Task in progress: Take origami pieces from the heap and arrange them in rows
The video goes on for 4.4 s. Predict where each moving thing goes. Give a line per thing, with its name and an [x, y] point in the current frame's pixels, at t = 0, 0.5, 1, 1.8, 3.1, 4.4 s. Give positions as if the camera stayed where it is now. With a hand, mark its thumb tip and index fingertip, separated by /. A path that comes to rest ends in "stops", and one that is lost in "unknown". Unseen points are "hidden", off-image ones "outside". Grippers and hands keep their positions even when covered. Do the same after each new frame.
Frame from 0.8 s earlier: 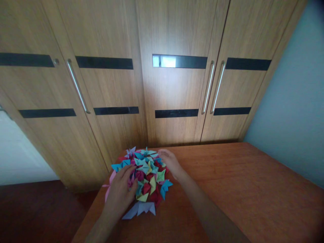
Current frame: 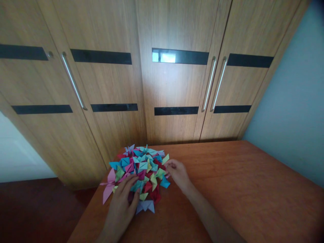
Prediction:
left hand: [139, 190]/[139, 178] [143, 200]/[150, 189] [200, 242]/[199, 238] [187, 212]/[197, 213] [187, 204]/[190, 210] [189, 209]/[195, 213]
right hand: [166, 166]/[164, 168] [173, 163]/[171, 162] [165, 157]/[163, 158] [176, 167]/[173, 165] [173, 169]/[170, 170] [178, 172]/[175, 173]

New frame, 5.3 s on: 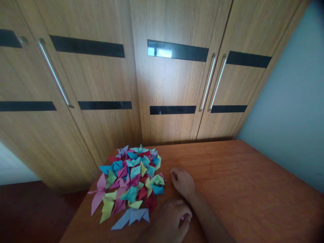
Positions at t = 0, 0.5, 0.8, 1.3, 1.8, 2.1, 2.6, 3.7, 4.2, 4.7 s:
teal origami crane: [130, 194] [130, 194] [130, 194] [130, 194] [130, 194] [130, 194] [130, 194] [131, 194] [130, 189] [163, 153]
left hand: [187, 217]/[192, 222] [187, 217]/[192, 222] [186, 217]/[192, 222] [186, 218]/[192, 222] [186, 217]/[191, 222] [186, 217]/[191, 221] [187, 215]/[192, 222] [125, 203]/[125, 195] [125, 205]/[125, 200] [160, 158]/[162, 158]

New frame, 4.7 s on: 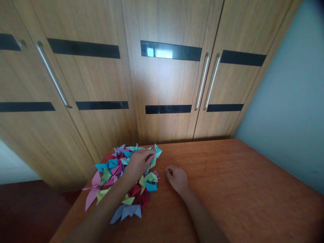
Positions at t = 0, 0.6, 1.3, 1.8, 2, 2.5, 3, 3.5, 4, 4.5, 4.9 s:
teal origami crane: [157, 151] [165, 145] stops
lavender origami crane: [132, 211] [132, 211] [132, 211] [132, 211] [132, 211] [132, 211] [132, 211] [132, 211] [133, 217] [132, 206] [148, 172]
left hand: [154, 156]/[155, 156] [162, 147]/[164, 148] [162, 146]/[163, 147] [163, 147]/[163, 148] [163, 147]/[164, 147] [166, 145]/[167, 145] [140, 181]/[143, 176] [129, 215]/[132, 205] [126, 223]/[128, 206] [129, 214]/[130, 202] [145, 175]/[146, 171]
right hand: [168, 170]/[166, 173] [168, 169]/[167, 173] [169, 169]/[167, 172] [169, 170]/[167, 172] [169, 169]/[167, 172] [169, 169]/[166, 172] [168, 171]/[166, 174] [167, 174]/[165, 177] [165, 178]/[161, 179] [157, 183]/[154, 181] [160, 171]/[157, 164]

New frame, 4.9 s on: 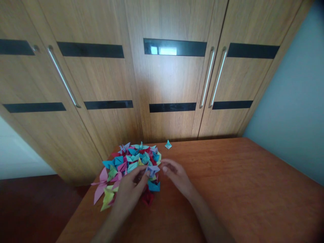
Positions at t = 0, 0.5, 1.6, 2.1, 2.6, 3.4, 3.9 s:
lavender origami crane: [152, 170] [165, 165] [170, 163] [176, 144] stops
left hand: [149, 173]/[150, 169] [163, 157]/[166, 161] [166, 166]/[168, 165] [175, 145]/[177, 145] [175, 145]/[177, 145] [176, 144]/[176, 144] [156, 166]/[159, 163]
right hand: [164, 168]/[160, 162] [171, 161]/[169, 162] [175, 159]/[172, 162] [172, 168]/[169, 170] [172, 168]/[169, 170] [172, 168]/[169, 170] [172, 169]/[170, 172]

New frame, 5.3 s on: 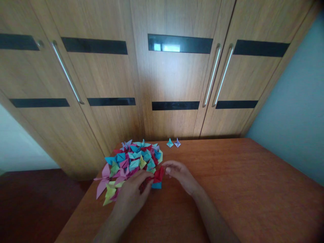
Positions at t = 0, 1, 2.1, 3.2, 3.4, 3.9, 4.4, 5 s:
red origami crane: [158, 175] [179, 155] [186, 142] stops
left hand: [151, 181]/[155, 179] [174, 157]/[175, 157] [186, 143]/[186, 145] [138, 180]/[140, 178] [124, 198]/[127, 190] [129, 201]/[132, 192] [129, 195]/[130, 186] [133, 185]/[133, 182]
right hand: [166, 169]/[163, 167] [187, 153]/[183, 152] [177, 163]/[173, 163] [176, 165]/[172, 166] [176, 166]/[172, 166] [176, 166]/[172, 166] [176, 166]/[172, 167] [174, 163]/[171, 164]

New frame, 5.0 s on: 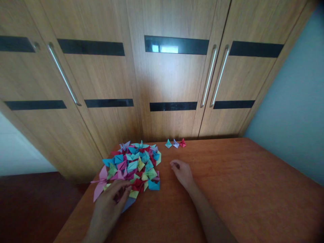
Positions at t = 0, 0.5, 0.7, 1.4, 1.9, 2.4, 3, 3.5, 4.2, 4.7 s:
red origami crane: [137, 184] [160, 168] [159, 172] [165, 175] [181, 149] [192, 143] [193, 143] [192, 141] [189, 143] [189, 143]
left hand: [131, 187]/[131, 184] [154, 169]/[155, 169] [155, 174]/[156, 170] [160, 179]/[160, 177] [178, 150]/[180, 151] [192, 143]/[192, 145] [193, 144]/[193, 145] [193, 140]/[192, 140] [145, 169]/[148, 168] [124, 208]/[127, 195]
right hand: [172, 163]/[169, 165] [165, 168]/[165, 167] [165, 168]/[165, 170] [170, 165]/[171, 170] [174, 160]/[172, 166] [171, 167]/[169, 169] [170, 168]/[168, 168] [170, 167]/[169, 170] [178, 163]/[174, 164] [183, 165]/[180, 164]

